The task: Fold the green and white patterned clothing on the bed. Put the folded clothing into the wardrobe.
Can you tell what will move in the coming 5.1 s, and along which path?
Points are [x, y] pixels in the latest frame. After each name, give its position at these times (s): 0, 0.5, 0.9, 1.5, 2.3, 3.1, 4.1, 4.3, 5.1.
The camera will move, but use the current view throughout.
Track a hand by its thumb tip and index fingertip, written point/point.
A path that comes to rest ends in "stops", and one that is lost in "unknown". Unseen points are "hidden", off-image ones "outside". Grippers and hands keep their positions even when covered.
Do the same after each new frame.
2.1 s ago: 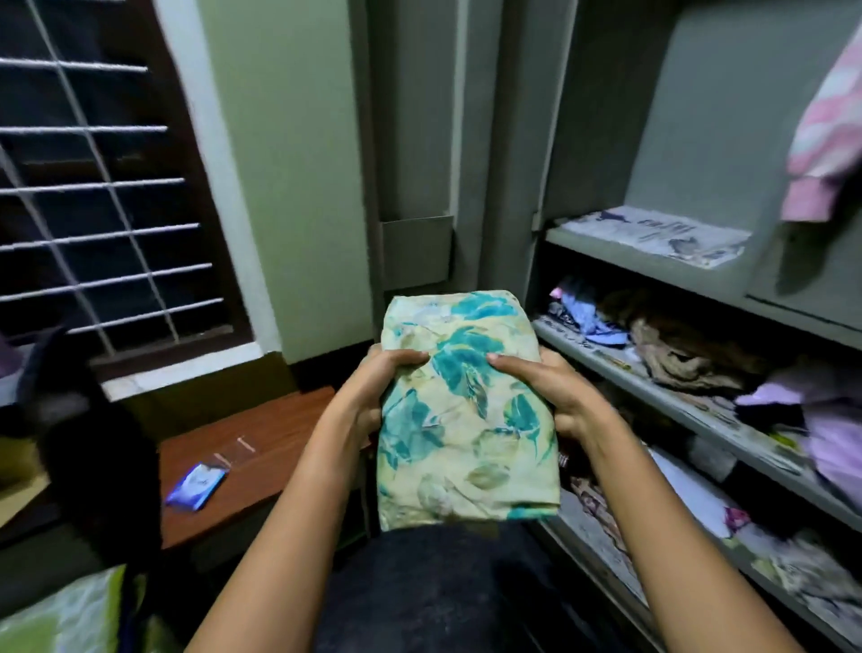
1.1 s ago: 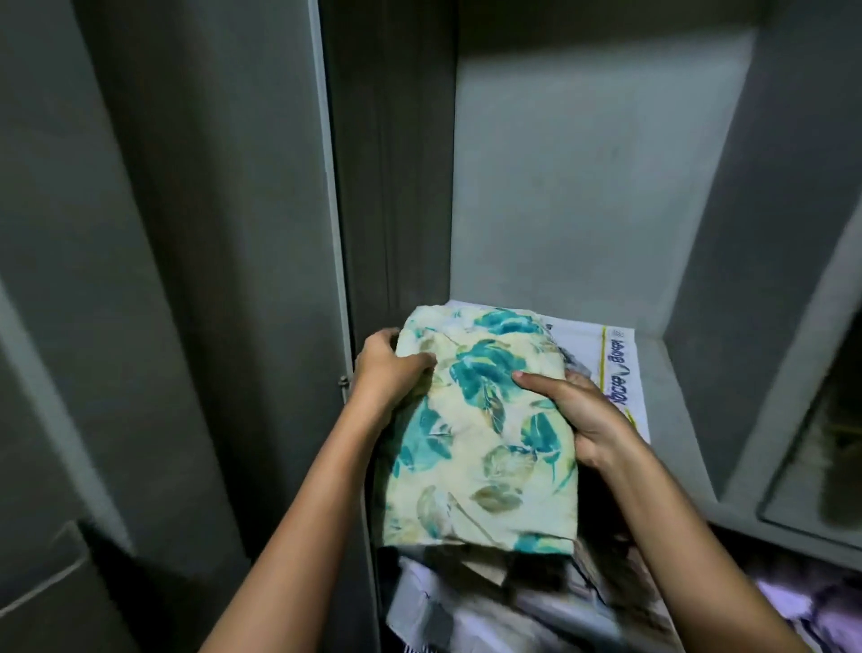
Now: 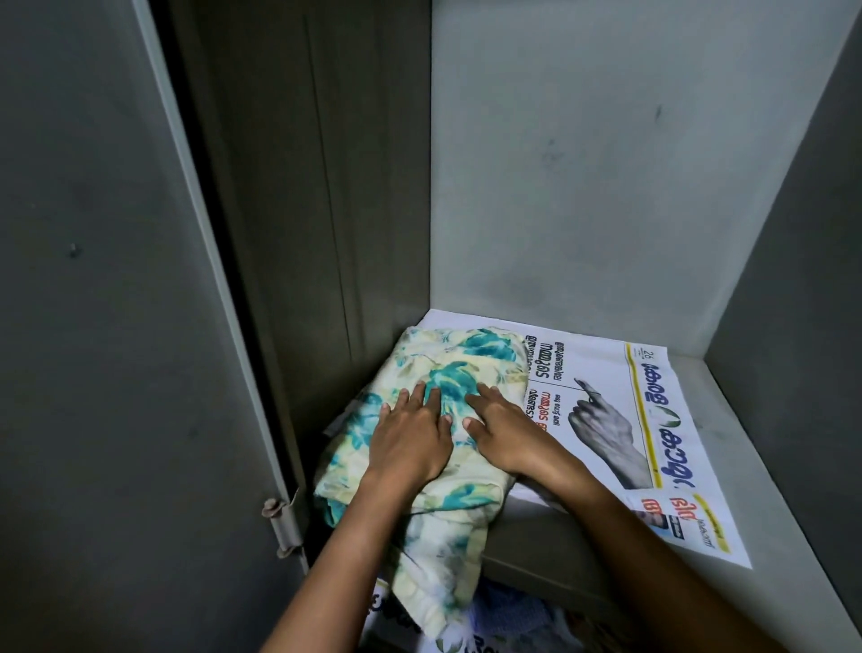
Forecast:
cream and green floral folded garment: [439, 415] [432, 402] [433, 411] [432, 428] [398, 453] stops
left hand: [447, 409]/[435, 377] [441, 405]/[429, 379] [423, 432]/[422, 412] [411, 454]/[409, 430] [455, 431]/[460, 425] unknown
right hand: [463, 414]/[463, 383] [451, 414]/[453, 387] [422, 542]/[418, 436] [470, 493]/[420, 483] [515, 442]/[486, 448] unknown

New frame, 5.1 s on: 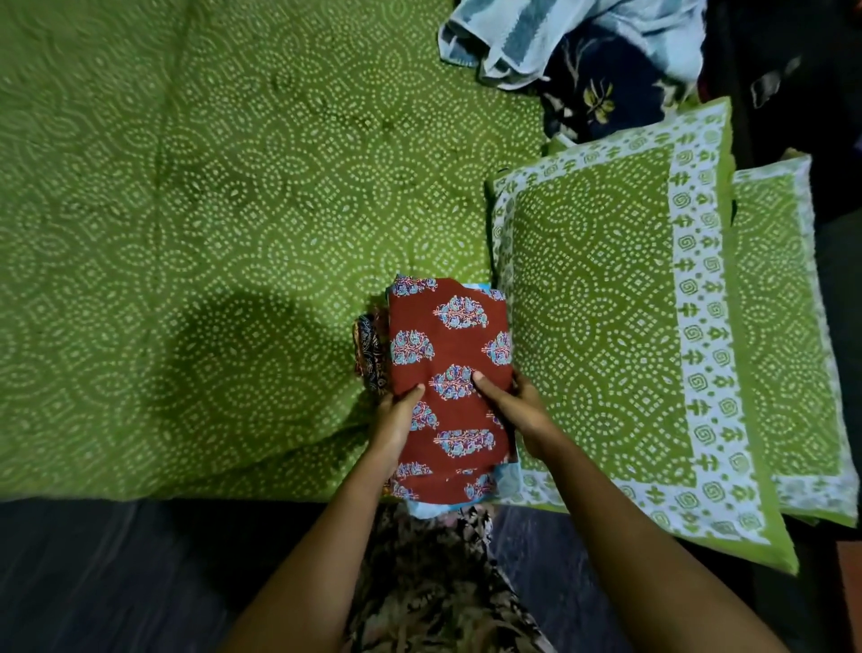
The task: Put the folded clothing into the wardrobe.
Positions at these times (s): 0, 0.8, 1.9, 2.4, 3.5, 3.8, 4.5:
red patterned and light blue folded clothes: [450, 388] [449, 403] outside hidden hidden hidden hidden
left hand: [424, 386]/[419, 392] [413, 369]/[430, 372] outside unknown
right hand: [473, 377]/[491, 367] [472, 397]/[480, 372] outside unknown

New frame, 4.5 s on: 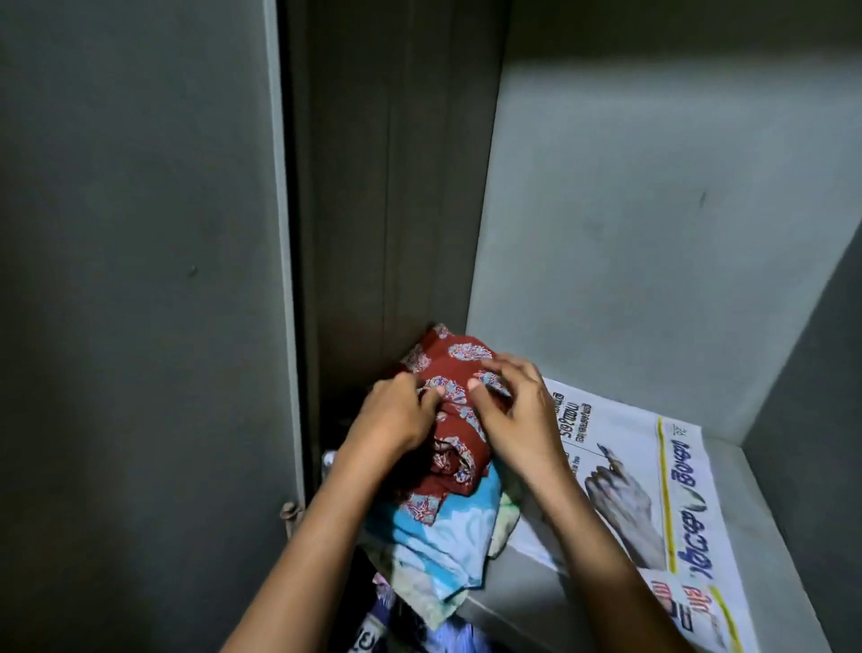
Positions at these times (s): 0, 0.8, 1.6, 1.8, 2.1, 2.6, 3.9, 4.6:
red patterned and light blue folded clothes: [447, 424] [431, 430] hidden hidden hidden hidden hidden hidden
left hand: [443, 385]/[426, 391] [413, 419]/[409, 411] unknown
right hand: [472, 380]/[479, 360] [449, 426]/[438, 428] unknown

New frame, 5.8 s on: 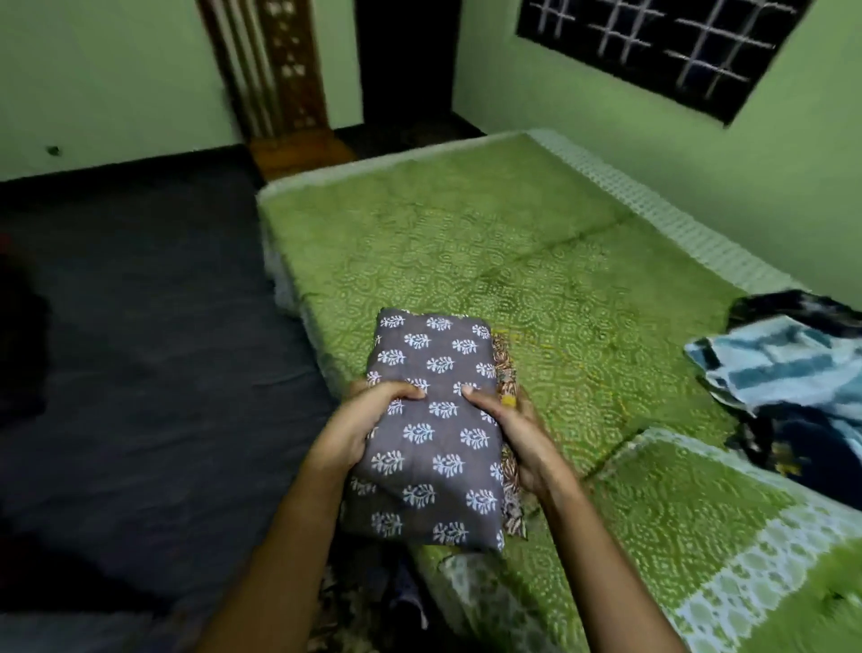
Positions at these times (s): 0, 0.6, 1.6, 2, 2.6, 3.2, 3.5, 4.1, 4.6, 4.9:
grey leaf-print and yellow folded clothes: [434, 420] outside hidden hidden hidden hidden hidden hidden hidden hidden
right hand: [458, 397]/[496, 378] outside unknown

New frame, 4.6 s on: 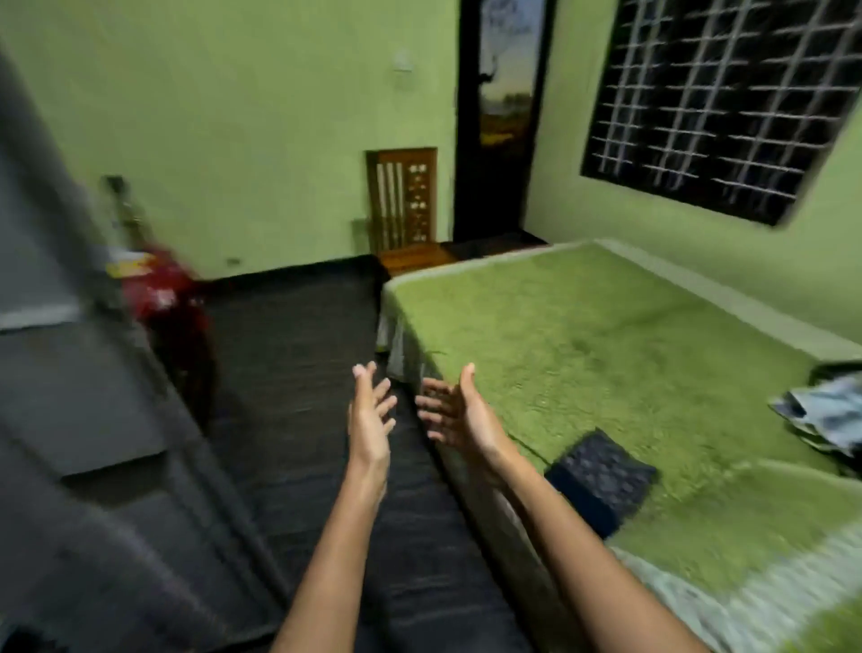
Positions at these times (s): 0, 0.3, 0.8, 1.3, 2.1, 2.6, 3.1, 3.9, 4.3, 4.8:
navy patterned and red-orange folded clothes: [601, 481] [601, 481] [601, 481] [601, 479] [598, 470] [609, 425] [576, 417] outside outside hidden
left hand: [354, 368]/[372, 358] [572, 374]/[581, 378] [603, 404]/[602, 417] [599, 459]/[577, 451] [599, 440]/[574, 450] [602, 397]/[584, 399] [560, 382]/[538, 398] outside unknown
right hand: [468, 368]/[418, 387] [671, 416]/[617, 416] [677, 441]/[658, 471] [621, 478]/[645, 509] [616, 454]/[625, 480] [627, 404]/[636, 426] [589, 383]/[589, 391] [99, 592]/[101, 580] unknown

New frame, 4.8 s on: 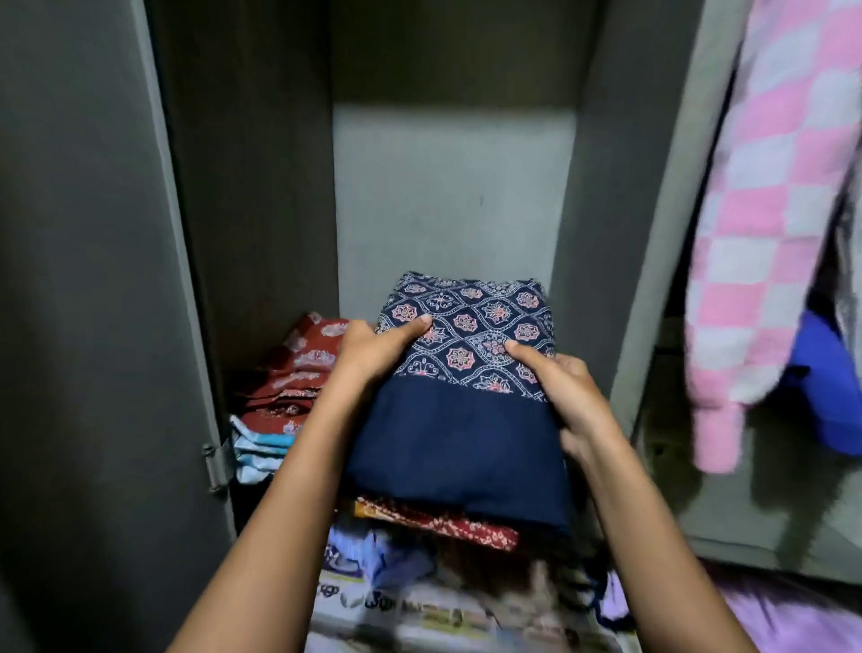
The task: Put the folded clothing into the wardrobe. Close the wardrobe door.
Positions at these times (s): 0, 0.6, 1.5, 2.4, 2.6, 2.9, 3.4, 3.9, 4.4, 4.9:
navy patterned and red-orange folded clothes: [462, 388] [455, 384] [451, 413] [451, 413] [451, 413] [451, 413] [451, 413] [451, 413] hidden hidden
grey metal wardrobe door with mirror: [88, 364] [88, 364] [88, 364] [88, 364] [88, 364] [88, 364] outside [69, 477] [308, 424] [345, 379]
left hand: [433, 317]/[408, 332] [422, 342]/[413, 330] [369, 374]/[394, 377] unknown
right hand: [500, 347]/[497, 352] [480, 357]/[499, 349] [454, 372]/[424, 385] outside unknown

